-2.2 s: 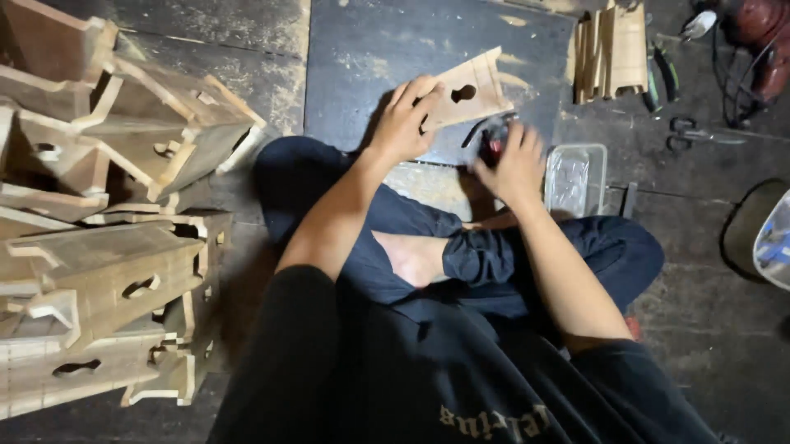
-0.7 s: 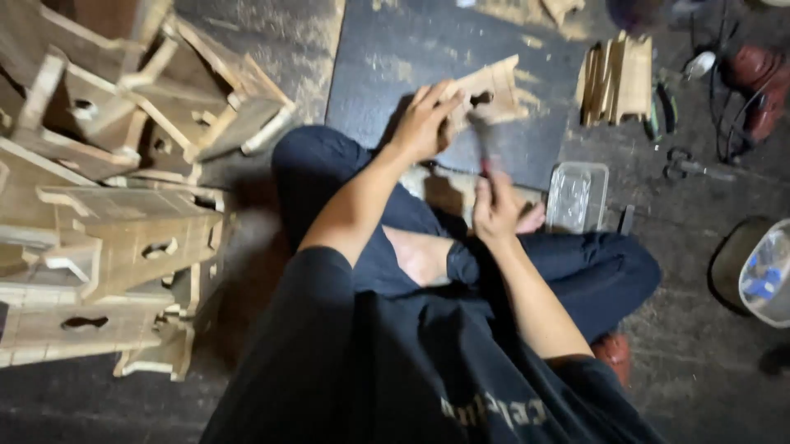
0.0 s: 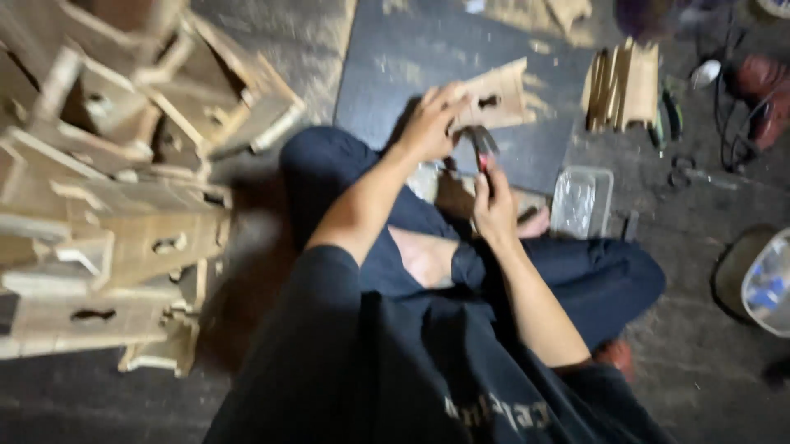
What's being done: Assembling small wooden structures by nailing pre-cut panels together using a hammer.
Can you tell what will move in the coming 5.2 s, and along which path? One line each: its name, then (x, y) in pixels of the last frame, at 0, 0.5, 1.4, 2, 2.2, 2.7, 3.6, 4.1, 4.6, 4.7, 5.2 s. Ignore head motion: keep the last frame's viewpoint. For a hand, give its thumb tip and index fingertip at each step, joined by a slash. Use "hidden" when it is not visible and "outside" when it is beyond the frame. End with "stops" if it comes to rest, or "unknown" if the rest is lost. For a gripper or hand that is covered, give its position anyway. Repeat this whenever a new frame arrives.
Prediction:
tapered wooden box with keyhole cutouts: (486, 101) (485, 107) (482, 111) (479, 118) (481, 120) (482, 121) (486, 124) (485, 117) (483, 110) stops
claw hammer with red and black handle: (485, 162) (525, 169) (502, 189) (502, 189) (502, 189) (502, 189) (502, 189) (508, 181) (516, 172) (529, 180) (515, 169)
small metal nail: hidden hidden hidden (581, 178) (523, 140) (494, 140) (493, 143) (500, 134) hidden hidden hidden
left hand: (463, 131)/(474, 101) (455, 140)/(463, 95) (457, 152)/(455, 101) (455, 156)/(454, 103) (454, 151)/(455, 102) (455, 152)/(458, 105) (456, 154)/(459, 104) (462, 158)/(463, 100) (483, 138)/(481, 139) stops
right hand: (488, 179)/(493, 161) (519, 185)/(529, 172) (565, 197)/(575, 202) (582, 177)/(579, 175) (527, 145)/(531, 142) (496, 146)/(497, 143) (496, 144)/(497, 142) (500, 149)/(510, 132) (513, 194)/(522, 180) (522, 200)/(531, 178) (509, 186)/(514, 167)

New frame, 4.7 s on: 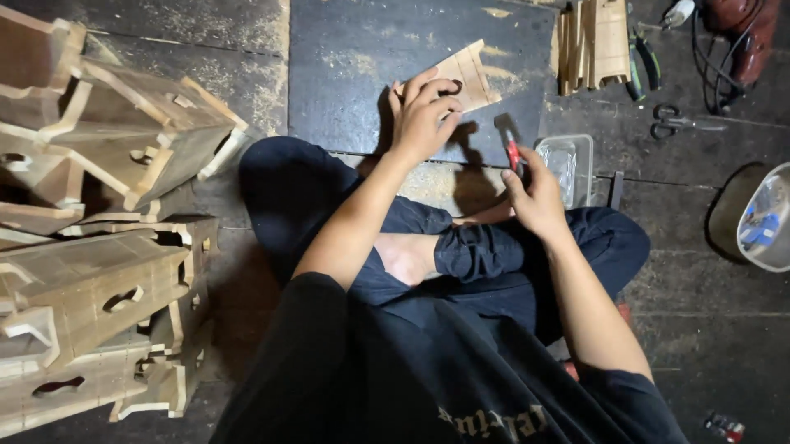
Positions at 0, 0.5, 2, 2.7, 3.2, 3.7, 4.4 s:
tapered wooden box with keyhole cutouts: (457, 83) (457, 81) (456, 71) (456, 84) (459, 78) (467, 73) (477, 141)
claw hammer with red and black handle: (512, 153) (493, 147) (472, 140) (486, 148) (495, 143) (499, 139) hidden
left hand: (459, 113)/(456, 115) (461, 110)/(454, 109) (452, 109)/(455, 84) (458, 119)/(455, 82) (446, 102)/(449, 75) (463, 122)/(458, 47) (435, 175)/(460, 103)
right hand: (507, 175)/(515, 150) (489, 165)/(492, 145) (477, 160)/(475, 145) (488, 158)/(482, 156) (491, 150)/(486, 141) (491, 148)/(517, 120) (458, 184)/(515, 112)

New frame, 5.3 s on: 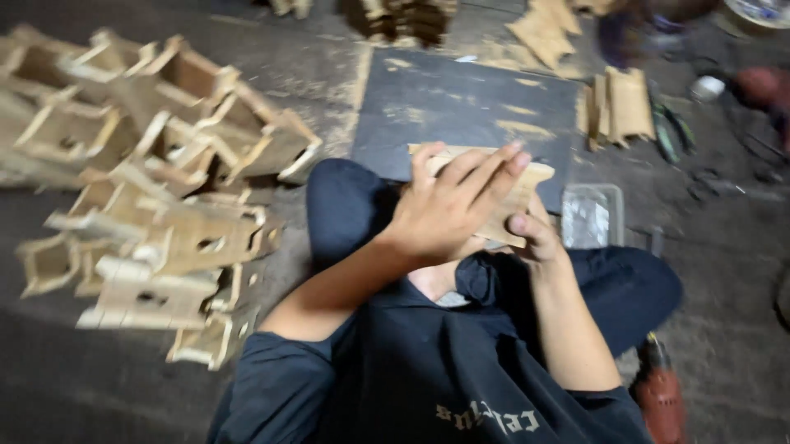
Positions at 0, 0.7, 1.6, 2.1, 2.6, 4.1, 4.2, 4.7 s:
tapered wooden box with keyhole cutouts: (496, 197) (416, 225) (81, 251) outside outside hidden hidden hidden
bunch of small plain wooden panels: (627, 105) (627, 105) (627, 105) (627, 105) (627, 105) (588, 137) (580, 137) (575, 92)
left hand: (484, 223)/(523, 153) (424, 269)/(406, 207) unknown
right hand: (512, 223)/(503, 171) (466, 243)/(441, 201) (494, 191)/(496, 177) (481, 185)/(484, 171) (474, 186)/(473, 172) (561, 154)/(599, 141) (559, 153)/(591, 146) (568, 100)/(598, 94)

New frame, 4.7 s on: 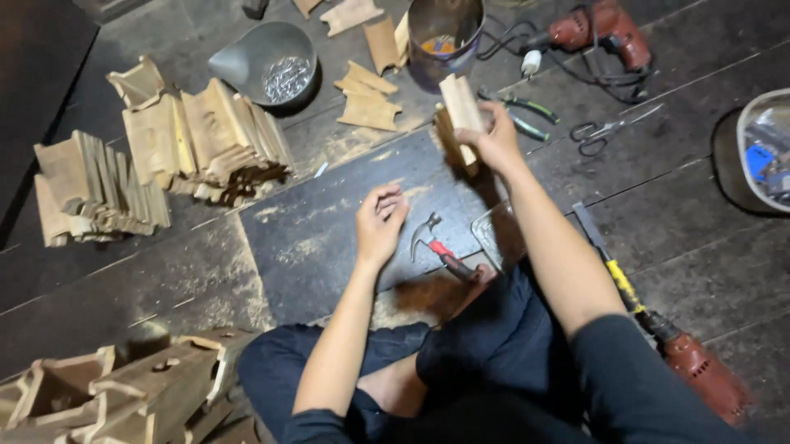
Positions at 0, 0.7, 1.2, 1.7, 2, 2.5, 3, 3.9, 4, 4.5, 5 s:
claw hammer with red and black handle: (441, 250) (441, 250) (441, 250) (441, 250) (441, 250) (441, 250) (436, 256) (422, 221) stops
bunch of small plain wooden panels: (463, 113) (433, 150) (473, 133) (476, 132) (472, 132) (470, 131) (470, 147) stops
pale wooden panel with keyhole: hidden hidden (213, 129) (213, 129) (213, 129) (223, 114) (266, 256) (298, 288) (299, 289) (384, 285) (347, 240)
yellowish wooden panel with keyhole: hidden hidden (160, 142) (165, 140) (186, 142) (212, 117) (258, 252) (293, 290) (294, 291) (376, 275) (333, 249)
left hand: (409, 204)/(399, 190) (401, 152)/(369, 133) (204, 148)/(142, 146) (198, 158)/(148, 149) (232, 133)/(203, 132) (255, 135)/(230, 132) (287, 251)/(277, 256) (306, 284)/(268, 278) (317, 279)/(271, 278) (371, 306)/(373, 247) (362, 266)/(328, 229)
right hand: (457, 131)/(480, 105) (437, 180)/(449, 144) (478, 167)/(493, 135) (479, 165)/(497, 132) (475, 164)/(491, 131) (469, 162)/(489, 128) (446, 266)/(429, 242) (344, 289)/(334, 274) (350, 307)/(334, 273) (389, 266)/(391, 269) (479, 170)/(502, 146)

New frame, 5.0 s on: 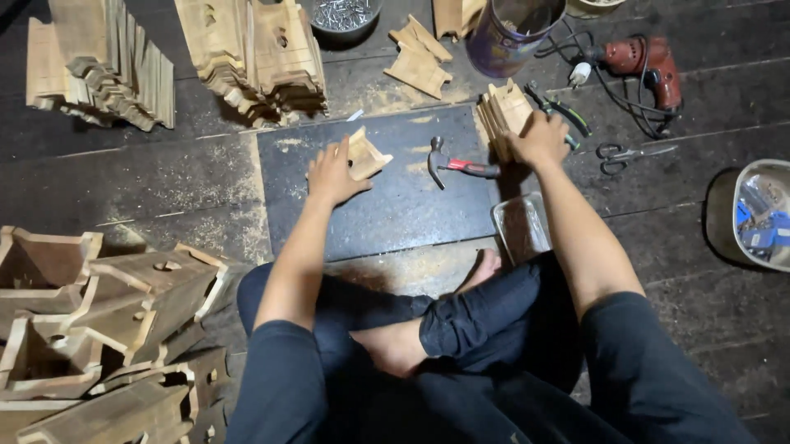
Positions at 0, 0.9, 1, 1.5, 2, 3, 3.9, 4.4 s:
clear plastic tub of nails: (522, 228) (522, 228) (522, 228) (522, 228) (522, 228) (522, 228) (538, 178) (521, 183)
bunch of small plain wooden panels: (512, 110) (528, 111) stops
yellowish wooden panel with keyhole: (346, 160) (338, 199) (352, 179) (401, 184) (403, 179) stops
small plain wooden panel: (504, 121) (409, 170) (400, 196) (419, 196) (421, 197) hidden hidden hidden
left hand: (369, 187)/(345, 139) (346, 199)/(346, 205) (379, 205)/(358, 194) (406, 204)/(401, 187) (410, 206)/(405, 186) (412, 199)/(408, 192) stops
right hand: (507, 132)/(534, 117) (436, 177)/(430, 163) (420, 195)/(412, 184) (427, 199)/(426, 183) (433, 199)/(437, 170) (550, 186)/(568, 146) (535, 181)/(539, 180) (542, 155)/(540, 157)

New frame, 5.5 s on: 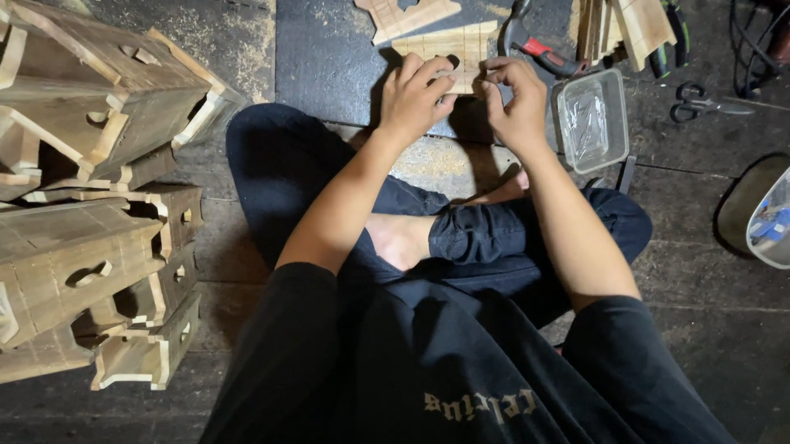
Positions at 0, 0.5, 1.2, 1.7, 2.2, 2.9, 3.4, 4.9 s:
yellowish wooden panel with keyhole: (449, 57) (452, 60) (457, 59) (458, 62) (460, 65) (459, 68) (463, 63) (466, 80)
small metal nails: (484, 76) hidden hidden (457, 77) (456, 80) (460, 82) hidden hidden
right hand: (488, 86)/(493, 88) (493, 94)/(479, 70) (490, 87)/(481, 71) (490, 88)/(490, 72) (495, 103)/(499, 87) (491, 97)/(493, 89) (471, 88)/(469, 85) (496, 95)/(507, 90)

